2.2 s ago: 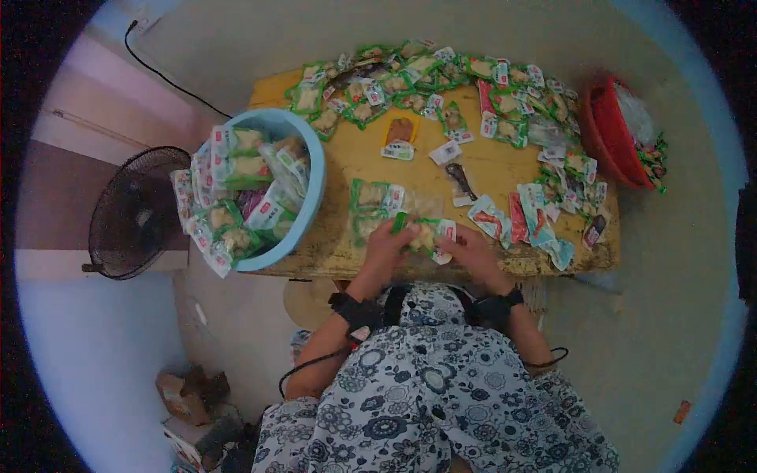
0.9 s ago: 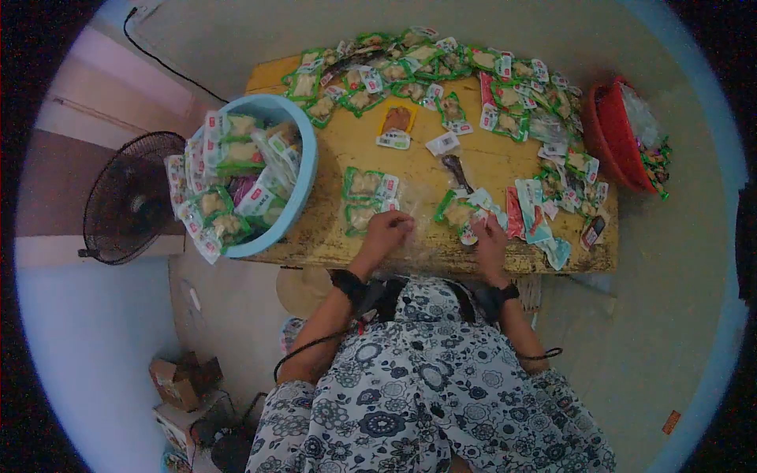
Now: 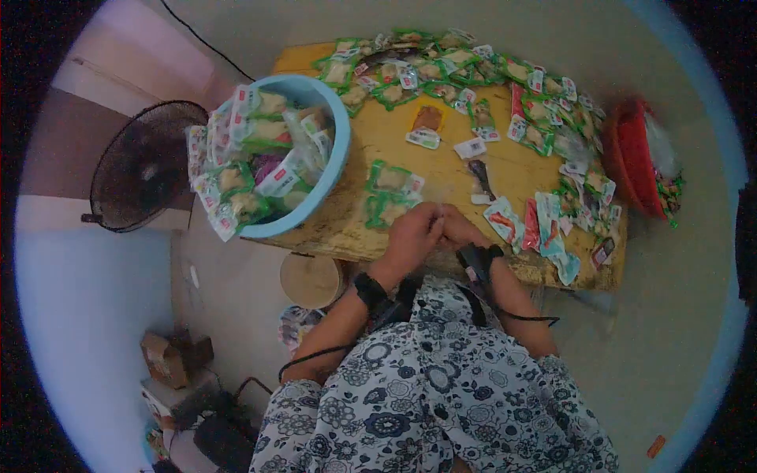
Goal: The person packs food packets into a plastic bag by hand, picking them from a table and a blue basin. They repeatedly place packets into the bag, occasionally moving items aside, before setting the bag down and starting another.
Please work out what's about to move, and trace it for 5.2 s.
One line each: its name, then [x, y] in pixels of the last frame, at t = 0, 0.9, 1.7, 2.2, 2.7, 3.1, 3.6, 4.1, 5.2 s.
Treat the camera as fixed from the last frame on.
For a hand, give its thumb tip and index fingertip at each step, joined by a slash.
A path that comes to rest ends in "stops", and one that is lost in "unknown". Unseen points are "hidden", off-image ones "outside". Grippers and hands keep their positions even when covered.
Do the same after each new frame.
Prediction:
clear plastic bag with green packets: [397, 199] [402, 199] [420, 198] [419, 200] [412, 201] [409, 198] [409, 198] [406, 201] [403, 201]
green food packet: hidden hidden hidden hidden hidden hidden hidden [494, 194] [484, 212]
left hand: [441, 223]/[438, 213] [430, 221]/[426, 220] [439, 220]/[435, 223] [439, 226]/[436, 227] [432, 227]/[430, 227] stops
right hand: [426, 223]/[424, 227] [437, 217]/[435, 214] [581, 201]/[599, 193] [571, 191]/[575, 179] [568, 184]/[570, 177] [573, 186]/[574, 180] [572, 185]/[574, 179] [487, 222]/[491, 217] [492, 227]/[496, 210]

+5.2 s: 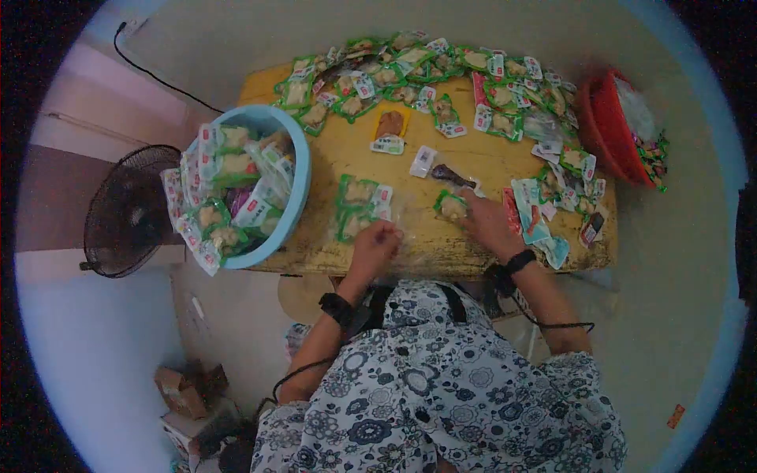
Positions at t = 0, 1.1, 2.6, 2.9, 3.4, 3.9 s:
clear plastic bag with green packets: [369, 210] [365, 208] [367, 202] [369, 204] [367, 199] [369, 193]
green food packet: [453, 208] [423, 220] hidden hidden hidden hidden
left hand: [398, 234]/[396, 235] [402, 229]/[398, 224] [382, 224]/[373, 209] [354, 230]/[328, 198] [368, 220]/[343, 184] [371, 219]/[357, 188]
right hand: [462, 223]/[465, 204] [435, 215]/[435, 209] [396, 196]/[393, 190] [393, 190]/[388, 188] [386, 179]/[389, 183] [407, 189]/[422, 166]

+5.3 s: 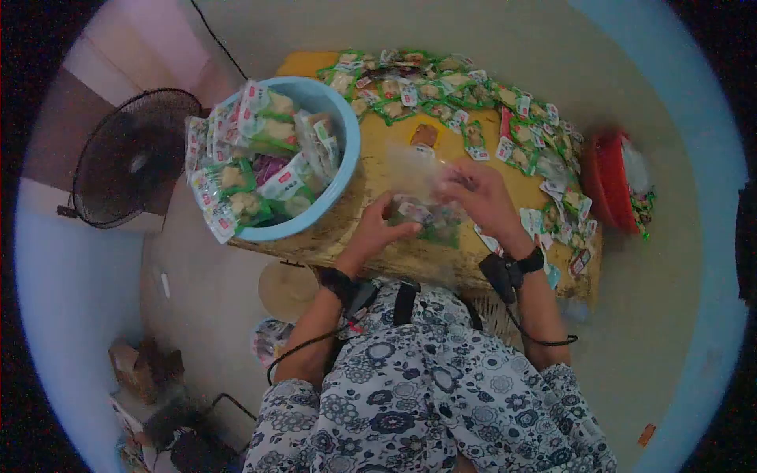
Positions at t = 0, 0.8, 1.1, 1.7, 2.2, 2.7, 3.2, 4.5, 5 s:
clear plastic bag with green packets: [426, 207] [429, 222] [424, 228] [431, 232] [447, 228] [453, 222] [466, 224] [457, 223] [455, 224]
left hand: [417, 228]/[403, 186] [421, 235]/[413, 208] [416, 241]/[411, 220] [413, 230]/[411, 223] [419, 208]/[420, 204] [415, 215]/[413, 201] [463, 212]/[462, 203] [419, 202]/[412, 197] [414, 208]/[410, 202]
right hand: [445, 187]/[441, 180] [438, 238]/[447, 199] [431, 246]/[433, 224] [447, 234]/[445, 218] [484, 218]/[480, 213] [490, 215]/[486, 210] [490, 214]/[489, 209] [501, 216]/[499, 207] [498, 220]/[496, 213]

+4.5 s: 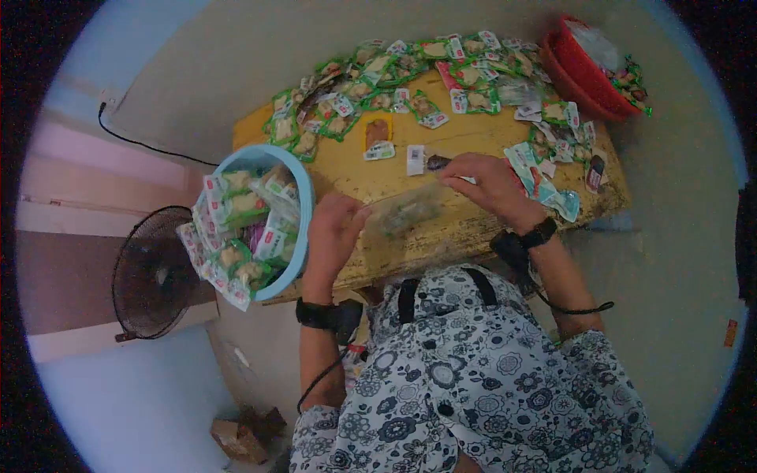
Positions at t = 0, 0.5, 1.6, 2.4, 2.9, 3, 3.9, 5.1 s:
clear plastic bag with green packets: [408, 213] [408, 214] [412, 212] [410, 207] [413, 209] [413, 208] [431, 213] [242, 251]
left hand: [364, 212]/[357, 210] [363, 220]/[358, 216] [378, 226]/[380, 218] [373, 212]/[381, 206] [380, 211]/[373, 199] [382, 214]/[368, 197] [413, 222]/[406, 214] [237, 258]/[217, 255]
right hand: [450, 184]/[446, 175] [452, 187]/[449, 181] [439, 198]/[430, 194] [443, 182]/[433, 179] [439, 190]/[450, 197] [439, 195]/[452, 200] [459, 199]/[461, 199] [451, 214]/[454, 219]

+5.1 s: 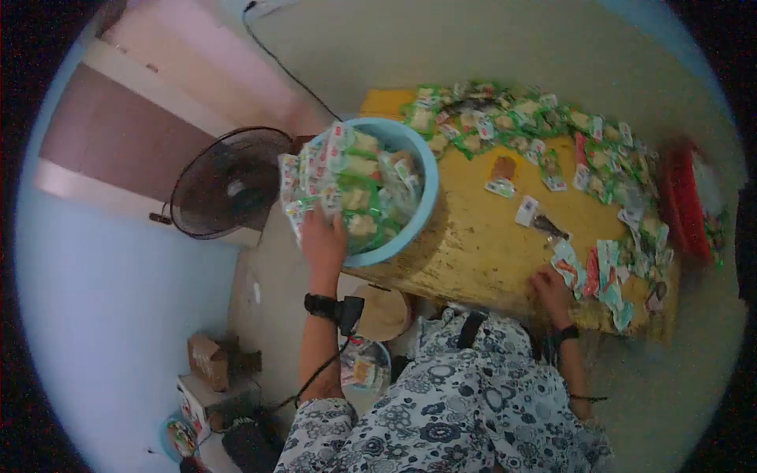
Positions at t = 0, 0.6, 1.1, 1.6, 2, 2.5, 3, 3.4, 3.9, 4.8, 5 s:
clear plastic bag with green packets: [345, 213] [376, 210] stops
clear plastic bag: hidden [510, 310] [509, 292] [541, 278] [527, 274] [508, 247] [498, 256] [494, 261] [488, 256] [460, 251] [486, 253]
left hand: [336, 216]/[317, 203] [396, 224]/[383, 201] [504, 295]/[511, 276] [509, 277]/[509, 263] [503, 263]/[500, 265] [497, 261]/[487, 261] [491, 268]/[480, 269] [497, 261]/[498, 264] [493, 254]/[483, 263] [475, 265]/[466, 265] [489, 264]/[482, 265]
right hand: [534, 274]/[534, 278] [524, 300]/[527, 288] [521, 286]/[524, 283] [551, 244]/[551, 246] [542, 233]/[546, 228] [507, 260]/[508, 259] [515, 254]/[514, 258] [507, 260]/[508, 262] [488, 278]/[490, 263] [467, 257]/[471, 255] [501, 251]/[507, 246]

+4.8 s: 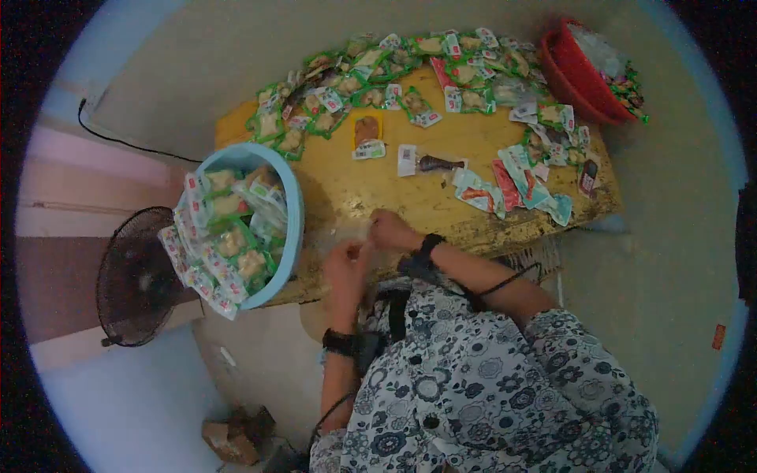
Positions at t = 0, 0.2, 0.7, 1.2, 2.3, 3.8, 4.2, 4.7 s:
clear plastic bag: [352, 236] [381, 224] [384, 218] [394, 217] [407, 215] [392, 228] [379, 238] [390, 226]
green food packet: hidden hidden hidden hidden [582, 130] [582, 130] [568, 132] [527, 141]
left hand: [368, 247]/[361, 250] [388, 233]/[382, 237] [392, 216]/[392, 218] [391, 223]/[394, 228] [392, 220]/[394, 226] [388, 220]/[390, 226] [375, 232]/[379, 231] [386, 221]/[390, 228]
right hand: [366, 236]/[370, 231] [396, 213]/[401, 205] [406, 228]/[400, 213] [415, 215]/[419, 198] [433, 200]/[437, 198] [565, 149]/[567, 147] [547, 129]/[548, 134] [524, 155]/[528, 155]

